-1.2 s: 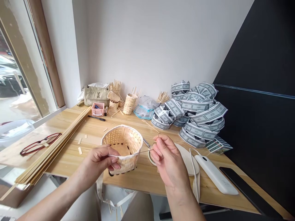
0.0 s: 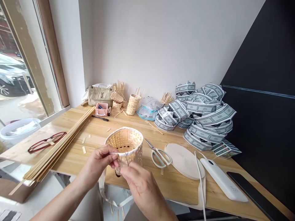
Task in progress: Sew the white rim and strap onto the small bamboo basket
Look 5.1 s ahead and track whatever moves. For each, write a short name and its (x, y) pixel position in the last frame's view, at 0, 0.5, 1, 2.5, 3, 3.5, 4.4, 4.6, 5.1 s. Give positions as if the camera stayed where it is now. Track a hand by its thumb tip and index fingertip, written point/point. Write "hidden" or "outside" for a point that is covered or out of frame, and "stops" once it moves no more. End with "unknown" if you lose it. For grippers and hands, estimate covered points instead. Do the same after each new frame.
small woven bamboo basket: (124, 147) (127, 158) (127, 161) (128, 156) (125, 154) (122, 151) (123, 153) (123, 153) (127, 161)
white fabric strap: (102, 186) (103, 187) (105, 193) (120, 203) hidden hidden (119, 199) (119, 198) (113, 201)
sewing needle with thread: (127, 162) (179, 142) (175, 134) (145, 160) (139, 169) (133, 167) (131, 170) (130, 172) (129, 177)
left hand: (122, 153)/(120, 159) (125, 160)/(121, 166) (125, 167)/(119, 170) (117, 180)/(128, 180) unknown
right hand: (127, 171)/(117, 175) (179, 140)/(178, 142) (174, 137)/(175, 139) (154, 164)/(146, 155) (141, 177)/(140, 184) (137, 176)/(135, 184) (134, 179)/(136, 187) (135, 180)/(137, 188) (138, 173)/(134, 183)

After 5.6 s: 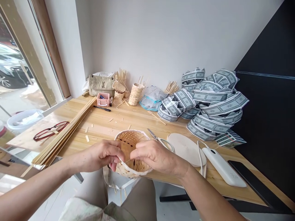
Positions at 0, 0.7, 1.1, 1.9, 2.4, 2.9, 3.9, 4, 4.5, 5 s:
small woven bamboo basket: (132, 152) (128, 155) (126, 150) (124, 135) (120, 126) (124, 127) (126, 125) (125, 125) (116, 117) (120, 120)
white fabric strap: (107, 178) (107, 175) (107, 173) (106, 168) (105, 164) (104, 162) (109, 167) (110, 169) (113, 179) (116, 184)
sewing needle with thread: (129, 160) (129, 151) (127, 146) (123, 138) (131, 148) (135, 149) (128, 136) (128, 136) (129, 140) (130, 140)
left hand: (121, 158)/(124, 167) (133, 152)/(127, 155) (131, 145)/(126, 147) (124, 136)/(123, 138) (118, 128)/(117, 128) (116, 125)/(115, 126) (122, 136)/(122, 135) (122, 136)/(124, 136) (120, 141)/(129, 138) (123, 146)/(134, 142)
right hand: (134, 155)/(130, 162) (132, 151)/(137, 158) (132, 147)/(121, 129) (127, 138)/(127, 140) (137, 151)/(131, 157) (142, 156)/(133, 153) (138, 146)/(127, 135) (139, 147)/(127, 134) (139, 147)/(125, 141) (135, 146)/(128, 152)

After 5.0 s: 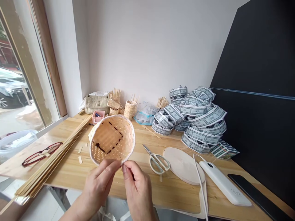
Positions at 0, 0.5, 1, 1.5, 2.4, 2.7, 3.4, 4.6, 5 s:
small woven bamboo basket: (112, 140) (114, 143) (111, 142) (117, 149) (130, 179) (133, 183) (141, 182) (139, 181) (139, 180)
white fabric strap: (104, 212) (110, 217) (103, 214) (104, 217) (104, 200) (109, 199) (118, 195) (118, 188) (117, 187)
sewing needle with thread: (121, 160) (121, 160) (127, 157) (141, 143) (153, 154) hidden hidden hidden hidden
left hand: (114, 167)/(124, 162) (117, 170)/(125, 164) (110, 168)/(119, 165) (112, 175)/(122, 176) (130, 168)/(126, 168) (136, 169)/(132, 162) (130, 167)/(124, 168) (133, 160)/(131, 162) (133, 156)/(131, 157)
right hand: (125, 166)/(119, 173) (128, 167)/(120, 156) (133, 157)/(125, 158) (135, 145)/(136, 152) (155, 145)/(156, 145) (133, 173)/(137, 177) (145, 170)/(151, 175) (143, 173)/(142, 168) (143, 173)/(141, 170)

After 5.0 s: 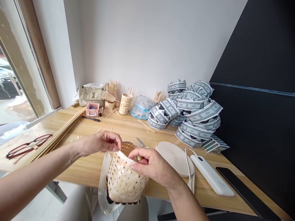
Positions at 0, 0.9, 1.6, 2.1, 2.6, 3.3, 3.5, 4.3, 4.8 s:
small woven bamboo basket: (126, 174) (126, 174) (126, 175) (127, 175) (128, 170) (126, 168) (127, 165) (122, 146) (120, 146)
white fabric strap: (103, 181) (102, 180) (100, 183) (101, 189) (104, 184) (104, 186) (104, 188) (97, 198) (98, 192)
left hand: (122, 149)/(120, 150) (122, 153)/(120, 152) (117, 153)/(116, 162) (122, 161)/(124, 163) (135, 157)/(122, 159) (131, 158)/(128, 159) (130, 159)/(122, 162) (100, 171)/(108, 172) (99, 170)/(109, 170)
right hand: (131, 167)/(129, 164) (130, 167)/(127, 164) (130, 168)/(127, 165) (131, 166)/(128, 165) (132, 169)/(128, 161) (129, 160)/(130, 166) (128, 161)/(127, 161) (131, 172)/(127, 177) (127, 173)/(126, 179)

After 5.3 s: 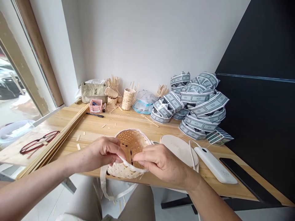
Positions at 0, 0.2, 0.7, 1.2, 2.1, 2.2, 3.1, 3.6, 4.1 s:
small woven bamboo basket: (130, 154) (130, 157) (128, 158) (123, 155) (121, 141) (121, 141) (116, 132) (121, 132) (121, 132)
white fabric strap: (104, 183) (104, 184) (105, 181) (102, 180) (99, 171) (99, 172) (88, 172) (92, 180) hidden
sewing needle with thread: (132, 161) (131, 163) hidden hidden hidden hidden (126, 149) (115, 138) (117, 138)
left hand: (122, 160)/(128, 165) (123, 160)/(128, 167) (125, 160)/(129, 166) (126, 154)/(126, 157) (121, 142)/(120, 144) (120, 142)/(120, 145) (107, 132)/(108, 134) (111, 135)/(112, 137) (113, 137)/(114, 139)
right hand: (140, 157)/(133, 164) (138, 159)/(133, 167) (131, 160)/(130, 169) (127, 156)/(125, 153) (121, 143)/(122, 148) (115, 151)/(116, 157) (129, 155)/(121, 152) (124, 146)/(117, 137) (127, 149)/(118, 138)

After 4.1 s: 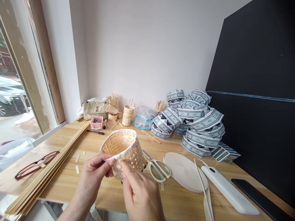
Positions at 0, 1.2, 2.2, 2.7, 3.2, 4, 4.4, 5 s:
small woven bamboo basket: (123, 153) (117, 146) (120, 155) (116, 150) (122, 162) (131, 176) (121, 161) (122, 163)
white fabric strap: hidden outside (101, 176) outside outside (100, 217) outside (104, 220)
sewing needle with thread: (119, 161) (125, 167) (127, 172) (122, 170) (127, 168) (167, 149) (132, 183) (128, 184)
left hand: (115, 160)/(116, 161) (115, 173)/(124, 168) (119, 183)/(127, 177) (111, 180)/(120, 173) (112, 188)/(120, 186) (121, 181)/(123, 188) (103, 196)/(115, 194) (103, 197)/(114, 195)
right hand: (129, 174)/(120, 161) (128, 174)/(122, 181) (129, 178)/(123, 172) (129, 169)/(125, 175) (128, 159)/(129, 166) (166, 152)/(167, 154) (143, 188)/(135, 193) (136, 189)/(134, 198)

